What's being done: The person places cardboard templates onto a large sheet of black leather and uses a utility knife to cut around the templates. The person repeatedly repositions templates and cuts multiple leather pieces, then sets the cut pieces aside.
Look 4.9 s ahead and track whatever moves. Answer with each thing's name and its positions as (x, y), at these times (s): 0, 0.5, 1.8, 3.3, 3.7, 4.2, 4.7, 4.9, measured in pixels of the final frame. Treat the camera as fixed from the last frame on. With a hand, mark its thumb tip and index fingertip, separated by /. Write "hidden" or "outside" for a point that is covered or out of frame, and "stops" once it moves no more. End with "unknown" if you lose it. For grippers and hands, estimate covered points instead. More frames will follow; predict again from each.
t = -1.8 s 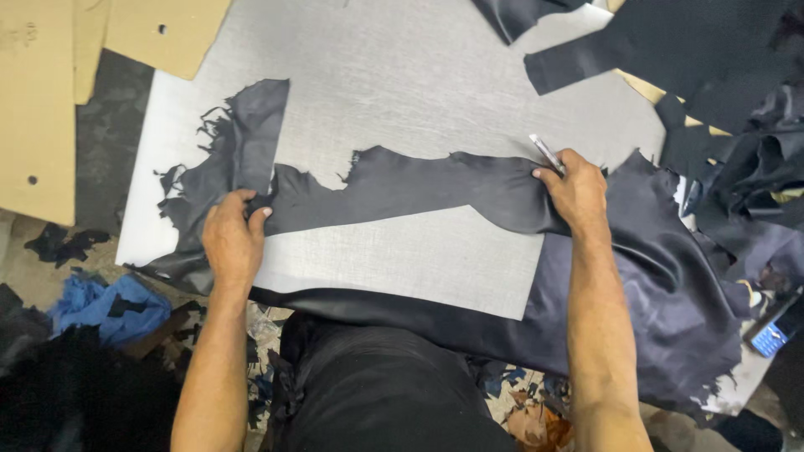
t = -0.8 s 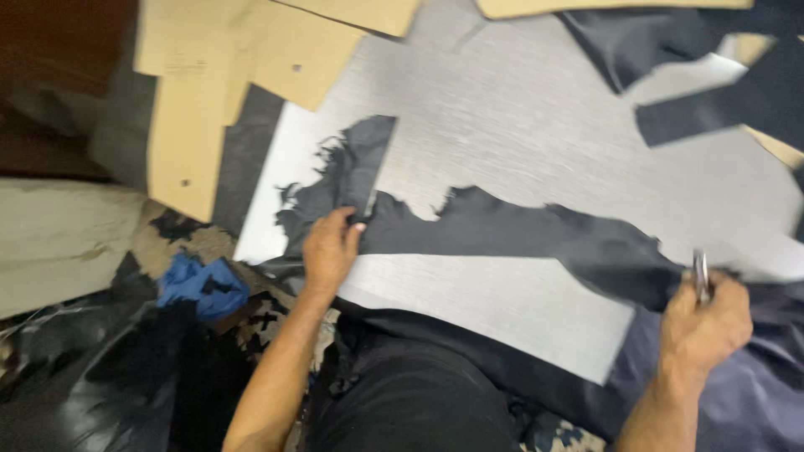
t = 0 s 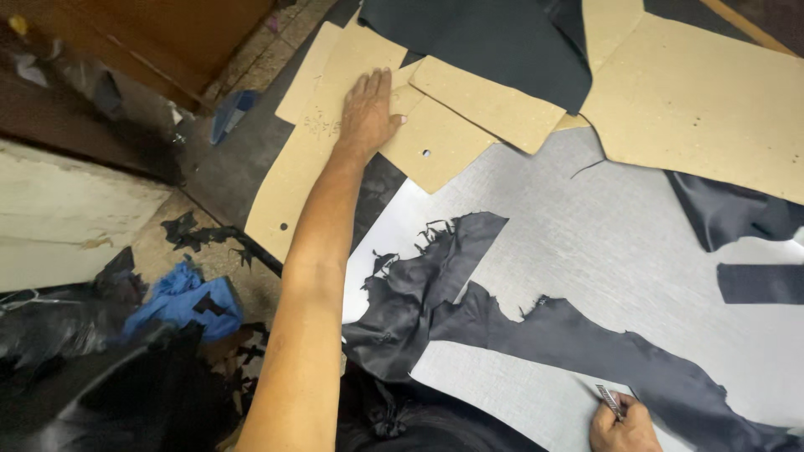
silver utility knife: (609, 401) (622, 414) (615, 430) (617, 436) (621, 439) (621, 434) (645, 446) (683, 392)
small stained cardboard template: (404, 90) (420, 119) (367, 237) (603, 372) (615, 374) (608, 365) (614, 370) (601, 364)
wide tapered cardboard template with hole: (437, 141) (462, 157) (454, 177) stops
left hand: (405, 126)/(389, 76) (397, 175)/(385, 145) (325, 255)/(329, 240) (550, 337)/(548, 323) (562, 360)/(551, 339) (576, 430)/(581, 374) (595, 440)/(597, 379) (605, 446)/(610, 384)
right hand: (612, 397)/(619, 401) (621, 410)/(628, 415) (614, 417)/(616, 425) (615, 416)/(619, 425) (615, 419)/(620, 426) (615, 419)/(618, 424) (630, 430)/(644, 426) (663, 384)/(680, 376)

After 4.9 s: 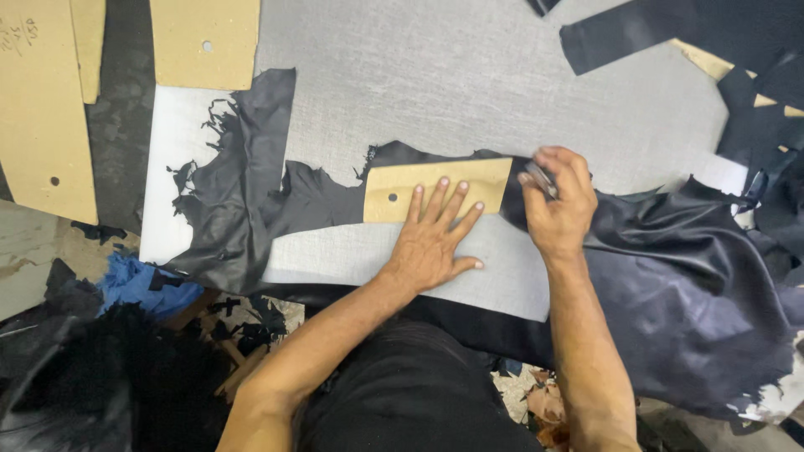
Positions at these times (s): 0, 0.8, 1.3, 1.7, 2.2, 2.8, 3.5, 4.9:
large black leather sheet: (597, 257) (589, 256) (594, 266) (577, 267) stops
silver utility knife: (541, 180) (452, 139) (481, 151) (485, 146) (559, 193) (537, 235) (371, 164) (449, 256)
small stained cardboard template: (437, 188) (437, 188) (437, 188) (437, 188) (418, 193) (414, 192) (403, 179) (403, 179)
left hand: (485, 265)/(482, 200) (482, 279)/(477, 208) (482, 264)/(486, 193) (477, 263)/(488, 192) (470, 269)/(463, 198) (443, 262)/(428, 199) (450, 270)/(433, 209) (423, 183)/(438, 172)
right hand: (522, 178)/(533, 162) (465, 146)/(474, 141) (493, 159)/(498, 151) (494, 151)/(502, 150) (527, 184)/(531, 175) (527, 259)/(539, 231) (402, 183)/(381, 159) (438, 280)/(446, 256)

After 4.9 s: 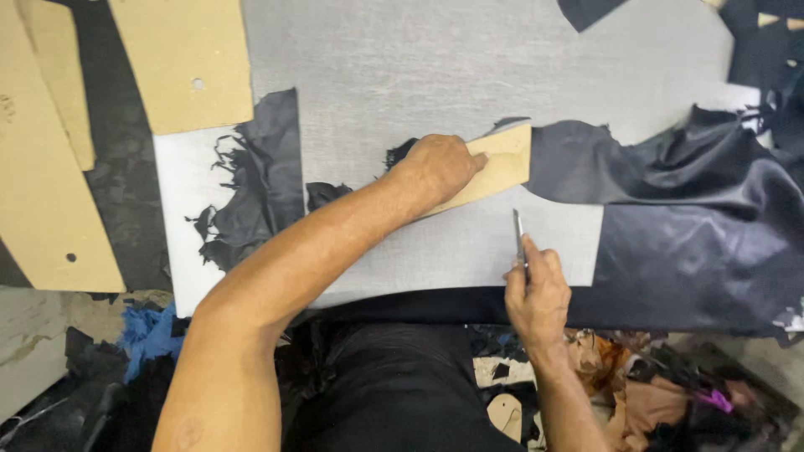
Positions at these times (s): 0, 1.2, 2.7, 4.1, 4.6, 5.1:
large black leather sheet: (609, 220) (609, 220) (609, 220) (609, 220) (539, 248) (476, 275)
silver utility knife: (520, 239) (434, 218) (628, 208) (354, 131) (306, 106) (287, 105)
small stained cardboard template: (475, 171) (475, 171) outside hidden hidden hidden
left hand: (475, 170)/(486, 156) (427, 177)/(497, 145) outside (462, 330)/(472, 303) (298, 294)/(271, 282) (242, 300)/(237, 289)
right hand: (513, 265)/(517, 240) (453, 224)/(433, 206) (631, 176)/(639, 162) (361, 147)/(349, 118) (321, 124)/(324, 102) (297, 128)/(307, 120)

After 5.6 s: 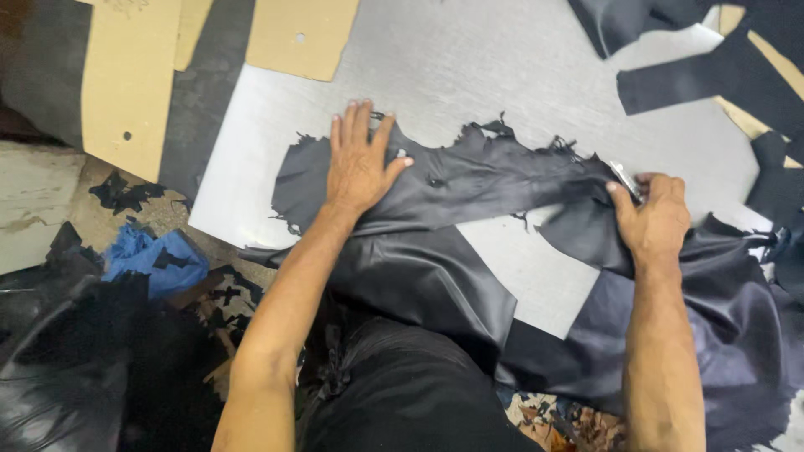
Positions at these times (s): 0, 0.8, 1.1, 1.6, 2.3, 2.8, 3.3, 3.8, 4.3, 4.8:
large black leather sheet: (465, 289) (460, 282) (457, 276) (451, 280) (455, 271) (439, 277) stops
silver utility knife: (627, 182) (589, 172) (608, 175) (577, 151) (576, 128) (662, 143) outside (684, 143) (558, 177) (545, 235)
small cardboard template with handwriting: hidden outside outside outside outside outside (756, 79) (623, 127) (482, 178) (482, 177)
left hand: (408, 164)/(388, 117) (500, 225)/(501, 164) (502, 232)/(507, 165) (568, 273)/(612, 207) (548, 232)/(562, 166) (514, 211)/(526, 144) (603, 244)/(629, 185) (481, 232)/(472, 171) (439, 233)/(431, 203) (458, 252)/(451, 196)
right hand: (611, 197)/(638, 194) (592, 172)/(608, 176) (614, 176)/(632, 178) (586, 155)/(595, 144) (582, 124)/(590, 124) (654, 141)/(662, 141) (796, 119)/outside outside/(803, 168) (543, 188)/(541, 186) (557, 234)/(556, 209)

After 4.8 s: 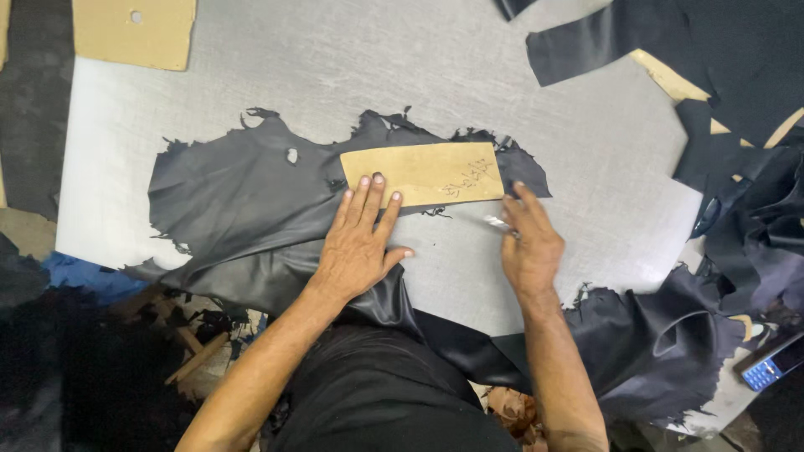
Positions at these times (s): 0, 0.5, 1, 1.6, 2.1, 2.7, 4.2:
silver utility knife: (502, 226) (486, 232) (374, 166) (465, 158) (488, 170) (446, 243) (535, 184)
left hand: (409, 255)/(394, 194) (420, 263)/(403, 200) (434, 265)/(414, 200) (433, 262)/(422, 203) (408, 203)/(453, 166) (437, 177)/(420, 169) (371, 173)/(437, 150)
right hand: (516, 223)/(511, 197) (501, 224)/(505, 198) (414, 179)/(387, 160) (501, 176)/(473, 150) (500, 191)/(494, 166) (447, 265)/(449, 239) (565, 204)/(542, 181)

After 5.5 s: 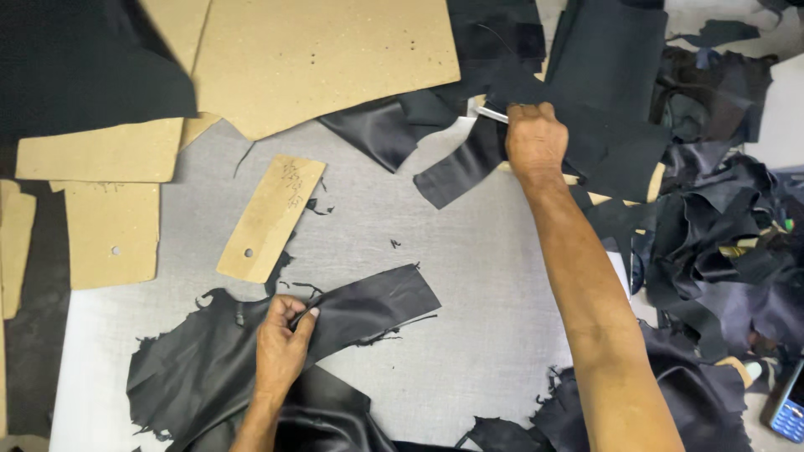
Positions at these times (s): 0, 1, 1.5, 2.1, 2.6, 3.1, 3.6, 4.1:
silver utility knife: (494, 114) (422, 45) (442, 151) (464, 273) (466, 275) (464, 288) outside hidden
small cardboard template with handwriting: (271, 218) (271, 218) (271, 218) (271, 218) (272, 212) (272, 205) (426, 413) outside
large cardboard template: (327, 56) (302, 58) (230, 6) (247, 32) (247, 32) (247, 32) (247, 32) hidden
rectangular black leather piece: (374, 308) (362, 304) (365, 296) (438, 189) (422, 60) (422, 60) hidden hidden
rectangular matte black leather piece: (565, 119) (360, 297) (364, 291) (435, 199) (421, 57) (421, 57) hidden hidden
left hand: (314, 312)/(301, 309) (296, 304)/(288, 287) (296, 290)/(289, 270) (422, 149)/(446, 120) (356, 9)/(342, 11) (235, 239)/(213, 217) (355, 424)/(378, 406) outside
right hand: (514, 111)/(513, 108) (414, 56)/(426, 54) outside (475, 264)/(478, 249) (476, 263)/(480, 251) (473, 282)/(475, 273) outside outside

